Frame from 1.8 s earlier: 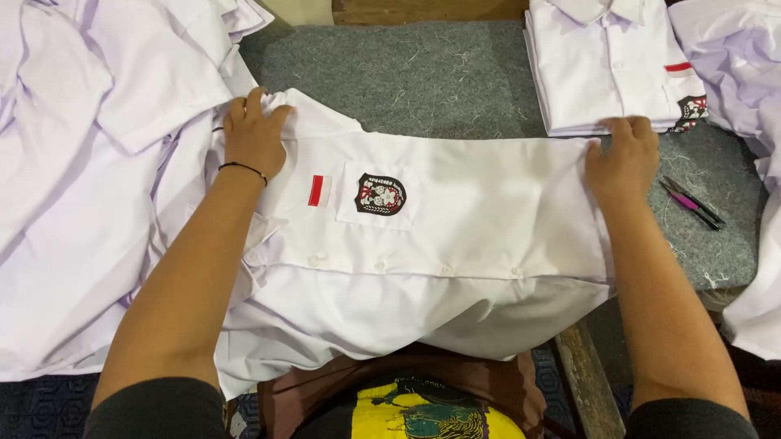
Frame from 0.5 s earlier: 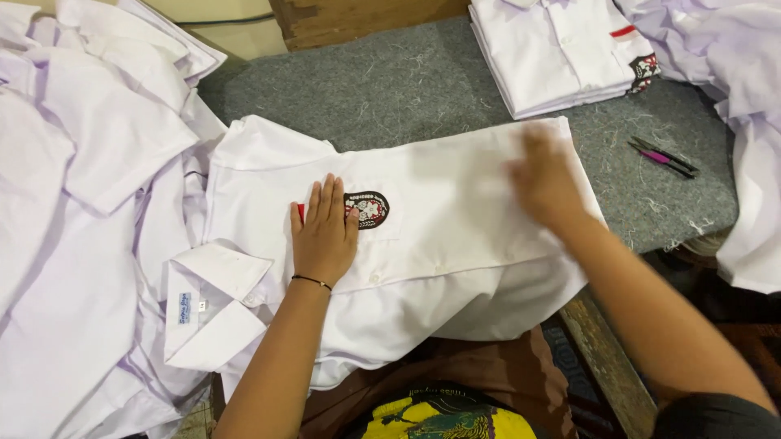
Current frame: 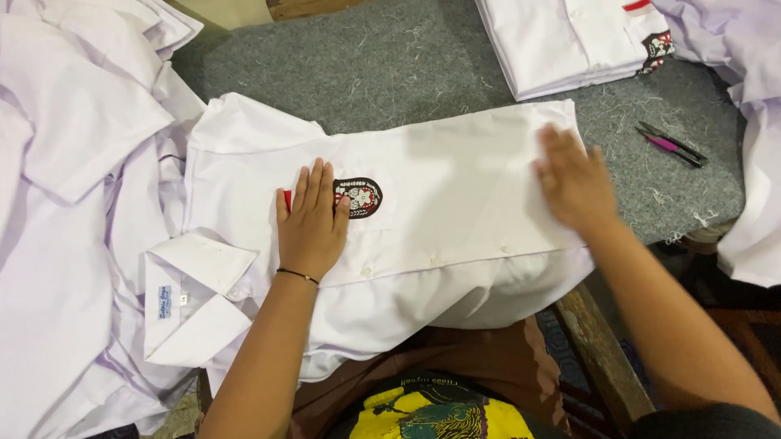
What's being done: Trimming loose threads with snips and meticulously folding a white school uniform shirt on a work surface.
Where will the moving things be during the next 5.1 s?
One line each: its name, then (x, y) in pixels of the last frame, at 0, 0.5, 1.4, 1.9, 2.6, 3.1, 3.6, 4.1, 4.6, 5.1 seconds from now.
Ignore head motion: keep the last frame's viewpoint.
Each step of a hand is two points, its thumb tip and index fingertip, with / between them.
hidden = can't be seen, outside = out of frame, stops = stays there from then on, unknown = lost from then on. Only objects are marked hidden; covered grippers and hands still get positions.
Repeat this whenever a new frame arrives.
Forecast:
left hand: (347, 199)/(329, 168) (345, 200)/(330, 166) (346, 199)/(330, 166) (345, 200)/(330, 166) (353, 199)/(331, 167) (325, 190)/(304, 162) (318, 199)/(297, 169) (303, 207)/(287, 166) (360, 186)/(345, 158) (362, 190)/(347, 160)
right hand: (538, 164)/(543, 131) (600, 167)/(587, 168) (608, 194)/(627, 208) (623, 235)/(662, 243) (461, 184)/(459, 150) (566, 121)/(582, 112) (570, 104)/(580, 107) (571, 115)/(575, 93) (410, 184)/(409, 148) (565, 143)/(588, 113)

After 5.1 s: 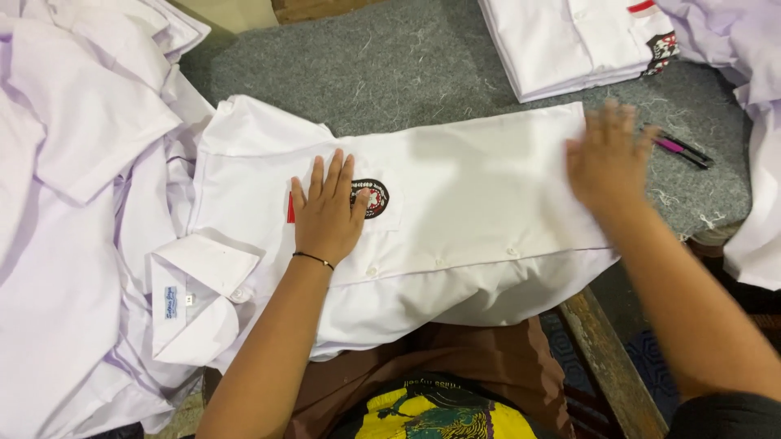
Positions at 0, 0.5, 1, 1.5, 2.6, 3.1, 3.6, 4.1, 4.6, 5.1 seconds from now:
left hand: (365, 190)/(351, 161) (365, 187)/(350, 158) (366, 189)/(351, 158) (369, 190)/(352, 158) (329, 171)/(313, 144) (399, 202)/(382, 163) (304, 205)/(282, 174) (391, 193)/(375, 158) stops
right hand: (568, 144)/(591, 113) (486, 162)/(488, 126) (513, 160)/(524, 126) (592, 168)/(597, 135) (533, 146)/(540, 114) (419, 212)/(414, 169) (574, 167)/(586, 133) (393, 202)/(380, 169) (551, 136)/(557, 107) (531, 182)/(534, 146)

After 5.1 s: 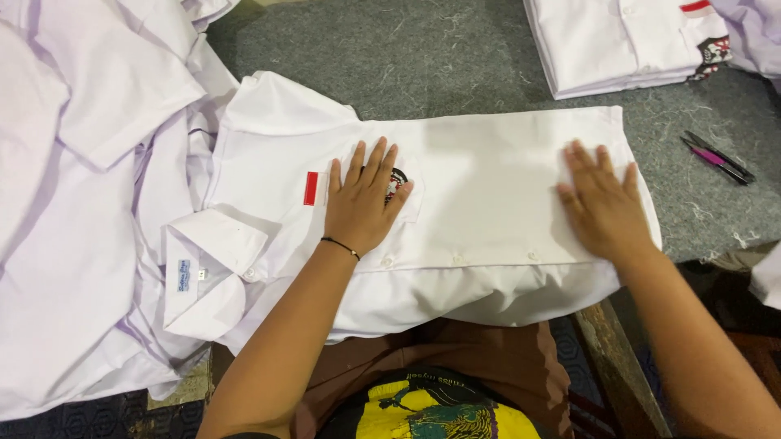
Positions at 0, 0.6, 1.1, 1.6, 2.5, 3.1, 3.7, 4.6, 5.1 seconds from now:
white school uniform shirt: (400, 222) (400, 222) (398, 222) (399, 222) (414, 229) (413, 231) (420, 236) stops
left hand: (407, 185)/(394, 147) (321, 262)/(328, 237) (226, 266)/(224, 243) (183, 261)/(136, 232) (191, 286)/(188, 272) (202, 238)/(199, 241) (217, 256)/(203, 224) (235, 177)/(218, 183) (217, 143)/(210, 143)
right hand: (558, 184)/(565, 147) (630, 229)/(652, 242) (628, 232)/(645, 248) (637, 233)/(647, 245) (654, 219)/(655, 232) (652, 215)/(660, 226) (646, 189)/(661, 204) (645, 179)/(662, 189) (620, 122)/(633, 130)

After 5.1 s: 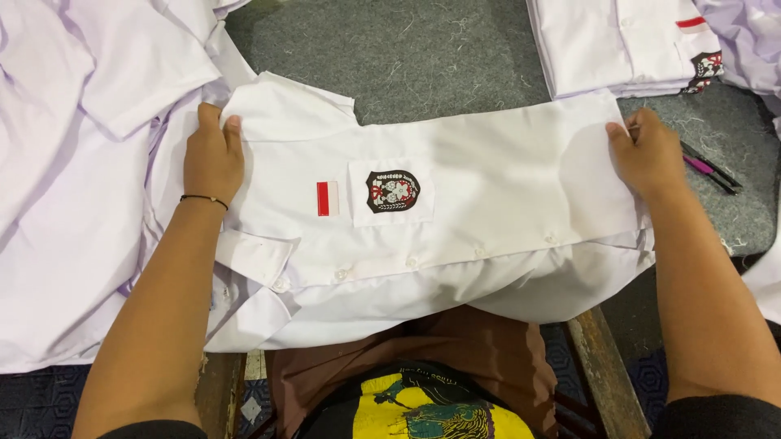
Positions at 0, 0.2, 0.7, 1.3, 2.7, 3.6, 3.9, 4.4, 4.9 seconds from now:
black and pink thread snips: (708, 168) (708, 168) (708, 168) (708, 168) (633, 136) (441, 153) (439, 153) (437, 160) (438, 160)
left hand: (230, 120)/(223, 120) (229, 122)/(221, 118) (250, 152)/(231, 112) (398, 191)/(379, 152) (424, 161)/(428, 150) (422, 149)/(422, 143) (421, 152)/(420, 143) stops
right hand: (615, 125)/(627, 134) (613, 131)/(630, 132) (610, 132)/(619, 125) (516, 144)/(519, 111) (616, 133)/(616, 131) (453, 158)/(454, 172) (450, 154)/(451, 174) (442, 174)/(447, 164) (441, 174)/(449, 168)

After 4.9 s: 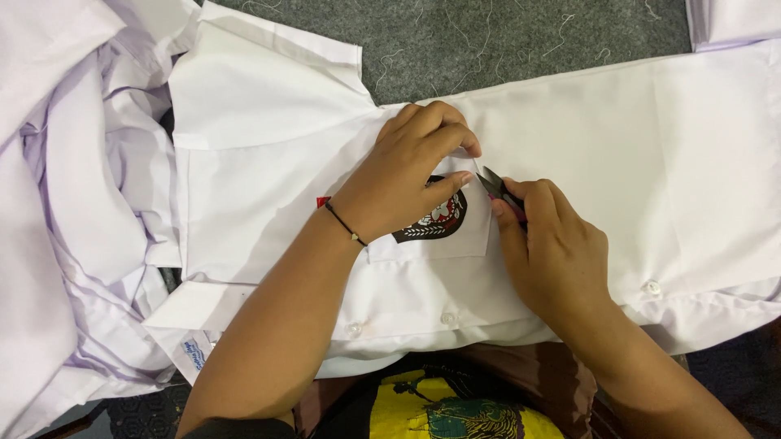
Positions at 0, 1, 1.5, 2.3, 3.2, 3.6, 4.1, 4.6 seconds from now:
black and pink thread snips: (504, 194) (505, 195) (507, 196) (532, 194) (535, 5) (545, 10) stops
left hand: (468, 177)/(472, 160) (467, 177)/(471, 161) (467, 177)/(471, 161) (467, 176)/(483, 161) (450, 143)/(466, 91) (429, 105)/(419, 132) (417, 113)/(426, 124) (434, 165)/(434, 139)
right hand: (503, 206)/(515, 192) (505, 202)/(514, 195) (507, 204)/(512, 191) (525, 196)/(529, 174) (532, 16)/outside (495, 132)/(449, 121) (544, 86)/(486, 69) (512, 100)/(510, 61)

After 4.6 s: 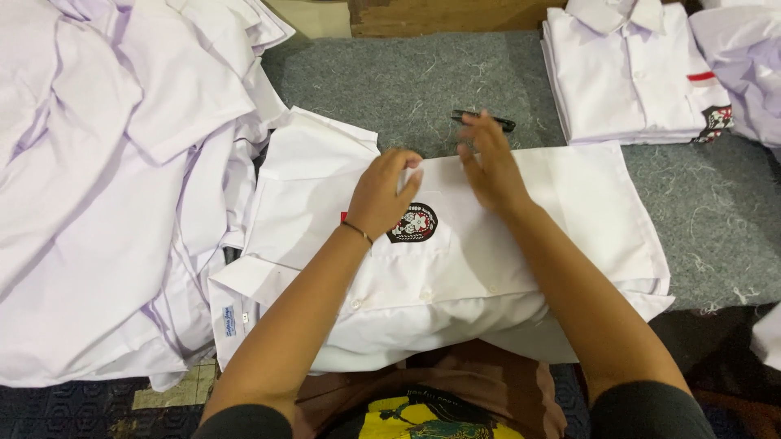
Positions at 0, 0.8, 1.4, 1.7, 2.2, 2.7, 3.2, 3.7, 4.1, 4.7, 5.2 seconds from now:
left hand: (418, 173)/(418, 163) (390, 244)/(379, 204) (389, 238)/(380, 200) (389, 238)/(380, 201) (287, 220)/(269, 189) (270, 209)/(256, 198) (276, 211)/(260, 201) (262, 231)/(240, 247) (257, 236)/(242, 244) (316, 235)/(311, 210) (425, 205)/(412, 171)
right hand: (460, 148)/(458, 131) (633, 200)/(657, 175) (529, 188)/(538, 154) (595, 176)/(604, 150) (640, 211)/(655, 216) (649, 222)/(666, 249) (654, 222)/(671, 246) (650, 221)/(666, 240) (650, 220)/(666, 242) (603, 211)/(627, 188) (454, 199)/(450, 169)

